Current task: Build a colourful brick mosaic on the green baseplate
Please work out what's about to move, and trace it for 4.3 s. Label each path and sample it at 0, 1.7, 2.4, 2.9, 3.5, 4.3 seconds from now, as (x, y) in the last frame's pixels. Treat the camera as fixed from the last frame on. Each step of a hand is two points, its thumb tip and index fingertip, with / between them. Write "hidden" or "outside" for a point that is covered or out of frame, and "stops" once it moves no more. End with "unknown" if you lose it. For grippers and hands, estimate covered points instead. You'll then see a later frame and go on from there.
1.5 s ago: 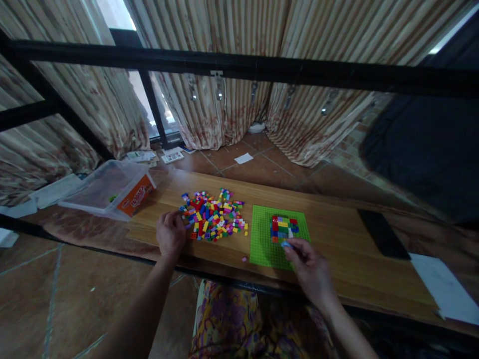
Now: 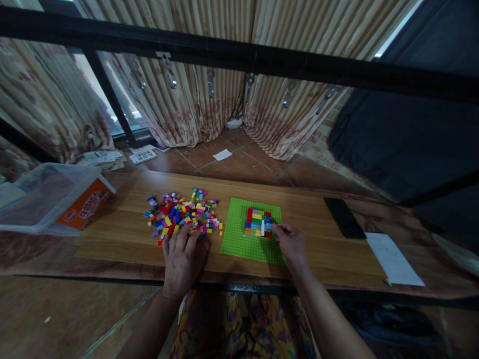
left hand: (205, 245)/(201, 232) (238, 255)/(242, 247) (238, 258)/(243, 251) (150, 239)/(147, 231) (142, 227)/(144, 219) (142, 226)/(143, 218)
right hand: (274, 224)/(273, 229) (281, 191)/(274, 192) (245, 196)/(249, 192) (246, 200)/(243, 199) (204, 218)/(200, 216) (168, 220)/(166, 220)

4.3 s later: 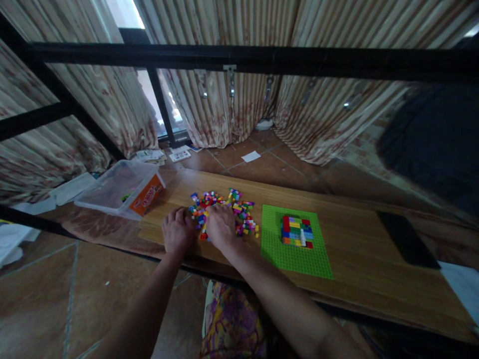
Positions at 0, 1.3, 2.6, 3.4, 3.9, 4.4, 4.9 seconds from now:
right hand: (210, 215)/(207, 214) (307, 237)/(302, 232) (308, 231)/(304, 228) (296, 229)/(307, 220) (299, 229)/(307, 220) (282, 239)/(278, 231) (214, 232)/(210, 227)

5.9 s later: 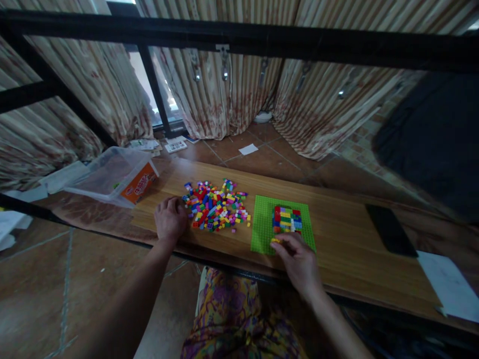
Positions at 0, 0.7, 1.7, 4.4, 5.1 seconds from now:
yellow brick: (275, 240) (288, 231) hidden (287, 230) (287, 230)
right hand: (274, 243)/(274, 241) (289, 229)/(284, 229) (287, 238)/(284, 231) (176, 318)/(185, 316) (236, 232)/(232, 235)

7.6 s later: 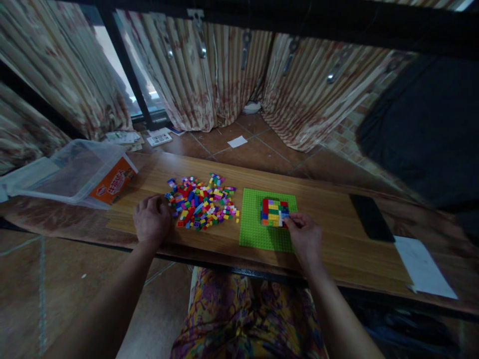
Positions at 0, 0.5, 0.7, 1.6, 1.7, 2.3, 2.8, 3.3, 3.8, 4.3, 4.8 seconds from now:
small pale pink brick: hidden hidden hidden hidden hidden hidden (215, 216) (217, 215) (238, 221) (290, 221) (284, 222)
right hand: (285, 216)/(288, 217) (285, 216)/(287, 218) (285, 216)/(287, 218) (238, 214)/(234, 212) (240, 212)/(235, 211) (234, 214)/(229, 209) (219, 217)/(214, 220) (220, 216)/(216, 219) (242, 221)/(236, 222) (292, 222)/(289, 222) (287, 220)/(286, 222)

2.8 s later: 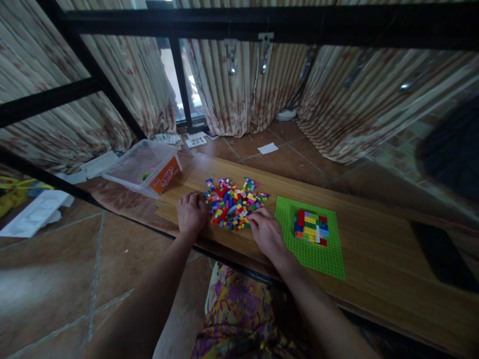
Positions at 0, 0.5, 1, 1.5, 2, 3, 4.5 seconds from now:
small pale pink brick: (248, 218) (249, 218) (273, 227) (330, 238) (322, 237) (321, 236) (325, 234)
right hand: (252, 220)/(246, 222) (253, 219)/(248, 222) (278, 227)/(272, 227) (333, 239)/(329, 238) (326, 236)/(324, 237) (326, 232)/(322, 233) (324, 231)/(326, 234)

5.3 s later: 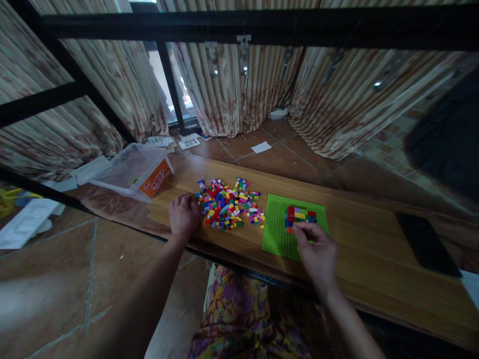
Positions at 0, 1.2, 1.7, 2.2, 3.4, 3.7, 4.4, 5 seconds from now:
tiny pink brick: hidden hidden hidden (257, 218) (282, 277) (313, 253) (312, 232) (318, 230)
left hand: (193, 203)/(194, 198) (193, 203)/(193, 197) (193, 203)/(193, 197) (193, 203)/(194, 198) (284, 277)/(276, 291) (285, 278)/(277, 291) (279, 284)/(271, 296) (276, 286)/(269, 295)
right hand: (296, 227)/(295, 227) (262, 222)/(258, 221) (259, 217)/(255, 216) (258, 217)/(258, 218) (283, 280)/(281, 285) (314, 256)/(309, 255) (316, 230)/(315, 229) (318, 229)/(317, 228)

